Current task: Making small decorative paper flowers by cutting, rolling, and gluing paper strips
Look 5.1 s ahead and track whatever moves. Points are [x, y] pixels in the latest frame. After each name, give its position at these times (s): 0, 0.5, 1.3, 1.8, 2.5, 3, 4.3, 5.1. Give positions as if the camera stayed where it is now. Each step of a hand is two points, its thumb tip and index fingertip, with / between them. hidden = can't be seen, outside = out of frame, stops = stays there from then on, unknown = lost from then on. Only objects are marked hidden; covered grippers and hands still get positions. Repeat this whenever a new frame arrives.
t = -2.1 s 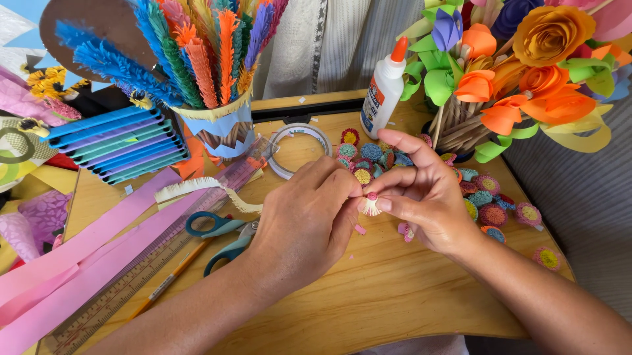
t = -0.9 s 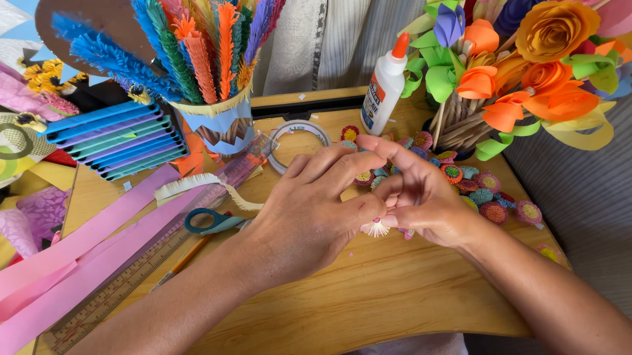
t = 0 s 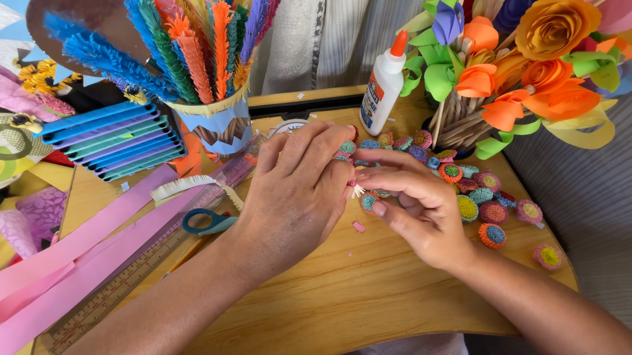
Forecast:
cream fringed paper strip coiled around a pink flower center: [355, 187] [359, 188] [368, 202] [367, 198] [365, 193] [366, 198] [365, 207] [378, 221]
left hand: [348, 173]/[341, 175] [340, 168]/[340, 175] [359, 189]/[349, 190] [360, 197]/[351, 189] [353, 197]/[348, 202] [353, 195]/[352, 191] [362, 199]/[351, 187] [363, 194]/[374, 207]
right hand: [373, 204]/[360, 184] [367, 204]/[361, 183] [373, 198]/[370, 189] [372, 195]/[369, 184] [373, 189]/[369, 181] [375, 192]/[370, 186] [374, 205]/[366, 196] [378, 216]/[369, 214]

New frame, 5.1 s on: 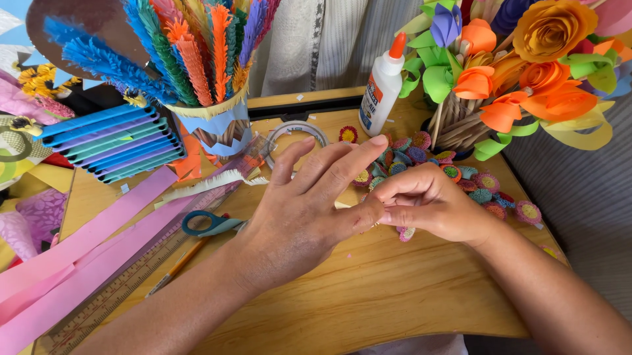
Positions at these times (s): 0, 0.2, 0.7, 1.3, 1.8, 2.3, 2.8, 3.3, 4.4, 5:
cream fringed paper strip coiled around a pink flower center: [377, 223] [375, 223] [369, 223] [351, 184] [357, 190] [365, 191] [365, 197] [367, 205] [369, 211] [351, 183]
left hand: [362, 197]/[374, 210] [371, 202]/[371, 209] [355, 196]/[358, 211] [345, 173]/[335, 179] [351, 176]/[340, 184] [355, 188]/[349, 191] [351, 194]/[349, 198] [353, 194]/[347, 211] [361, 202]/[362, 209] [341, 179]/[338, 180]
right hand: [378, 218]/[369, 216] [376, 218]/[364, 217] [372, 215]/[358, 188] [365, 205]/[352, 177] [365, 195]/[359, 180] [375, 184]/[373, 174] [374, 193]/[371, 186] [374, 203]/[370, 194] [376, 201]/[359, 167] [367, 191]/[350, 170]

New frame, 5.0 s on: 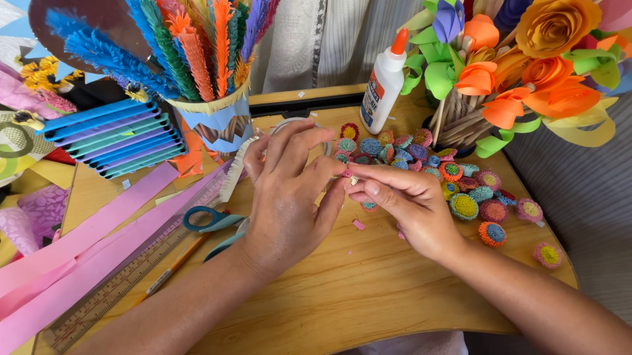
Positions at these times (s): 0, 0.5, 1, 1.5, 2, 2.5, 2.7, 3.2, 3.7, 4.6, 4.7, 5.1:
cream fringed paper strip coiled around a pink flower center: [352, 178] [354, 185] [365, 186] [361, 190] [364, 200] [368, 211] [368, 215] [372, 216] [370, 213] [358, 194] stops
left hand: [342, 174]/[339, 175] [356, 186]/[347, 190] [363, 198]/[344, 191] [343, 188]/[339, 194] [350, 190]/[342, 193] [357, 196]/[347, 202] [358, 202]/[347, 204] [365, 203]/[381, 201] [362, 207]/[365, 206] [354, 189]/[347, 183] [352, 186]/[345, 181] [350, 189]/[342, 179]
right hand: [368, 187]/[351, 166] [360, 187]/[358, 181] [371, 175]/[367, 168] [368, 182]/[365, 176] [370, 194]/[366, 186] [374, 205]/[368, 199] [373, 208]/[368, 205] [380, 209]/[349, 171] [372, 202]/[346, 159] [364, 198]/[363, 187] [368, 189]/[360, 182] [365, 189]/[356, 180]

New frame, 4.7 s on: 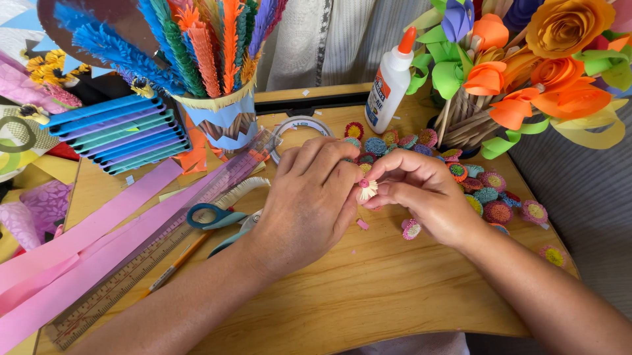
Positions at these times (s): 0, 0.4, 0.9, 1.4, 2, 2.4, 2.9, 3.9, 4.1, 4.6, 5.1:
cream fringed paper strip coiled around a pink flower center: [366, 189] [364, 189] [357, 182] [362, 184] [367, 189] [368, 185] [369, 191] [372, 205] [371, 206] [376, 221] [379, 225]
left hand: [360, 184]/[353, 179] [359, 187]/[350, 177] [352, 178]/[339, 179] [358, 185]/[342, 184] [358, 191]/[353, 189] [359, 192]/[352, 197] [356, 188]/[353, 187] [357, 195]/[354, 199] [359, 195]/[354, 199] [367, 215]/[379, 208] [371, 220]/[377, 216]
right hand: [375, 188]/[367, 181] [372, 188]/[363, 179] [366, 194]/[352, 172] [371, 186]/[356, 173] [371, 181]/[367, 175] [374, 177]/[368, 169] [375, 181]/[371, 175] [376, 199]/[370, 192] [376, 199]/[369, 194] [378, 213]/[364, 175] [379, 217]/[354, 157]

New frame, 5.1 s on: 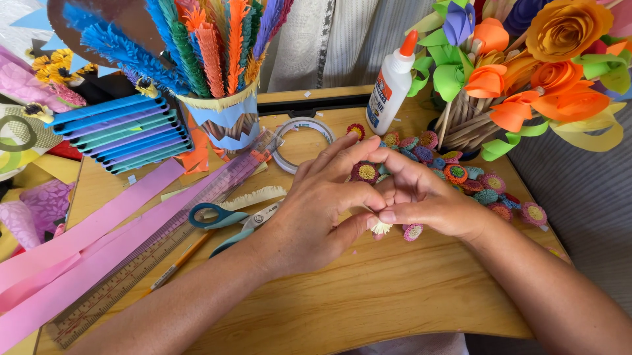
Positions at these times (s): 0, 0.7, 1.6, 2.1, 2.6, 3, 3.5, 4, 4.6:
cream fringed paper strip coiled around a pink flower center: [381, 225] [358, 172] [369, 183] [368, 190] [369, 198] [369, 202] [370, 196] [375, 210] [359, 174]
left hand: [374, 220]/[380, 216] [351, 170]/[354, 162] [358, 187]/[354, 188] [353, 184]/[349, 188] [354, 188]/[352, 194] [357, 192]/[354, 195] [356, 190]/[354, 180] [367, 185]/[383, 197] [355, 161]/[347, 170]
right hand: [381, 217]/[357, 157] [379, 189]/[363, 162] [380, 177]/[377, 169] [374, 184]/[373, 177] [376, 195]/[372, 185] [375, 197]/[371, 191] [379, 194]/[367, 184] [379, 196]/[367, 171] [379, 185]/[363, 159]

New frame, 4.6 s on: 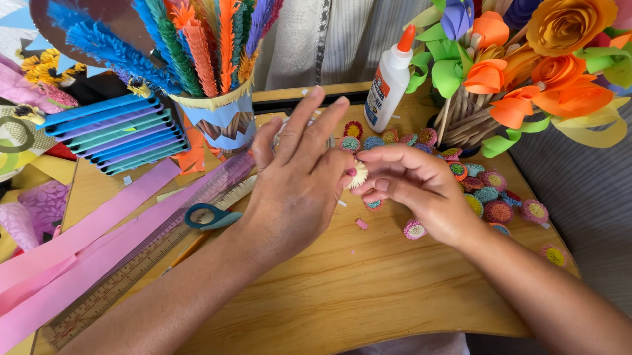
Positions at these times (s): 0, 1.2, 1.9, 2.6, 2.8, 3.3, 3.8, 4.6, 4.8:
cream fringed paper strip coiled around a pink flower center: [355, 174] [365, 178] [367, 188] [367, 200] [366, 202] [366, 211] [361, 203] [349, 182] [355, 187]
left hand: [351, 161]/[343, 170] [361, 194]/[348, 201] [351, 178]/[342, 183] [355, 186]/[348, 192] [352, 187]/[346, 194] [355, 179]/[369, 194] [342, 179]/[355, 192] [331, 157]/[334, 175] [339, 164]/[335, 182]
right hand: [377, 184]/[360, 159] [378, 171]/[374, 161] [373, 178]/[370, 170] [371, 194]/[367, 187] [371, 195]/[365, 189] [371, 212]/[366, 182] [379, 200]/[363, 145] [366, 193]/[348, 170] [366, 190]/[351, 176]

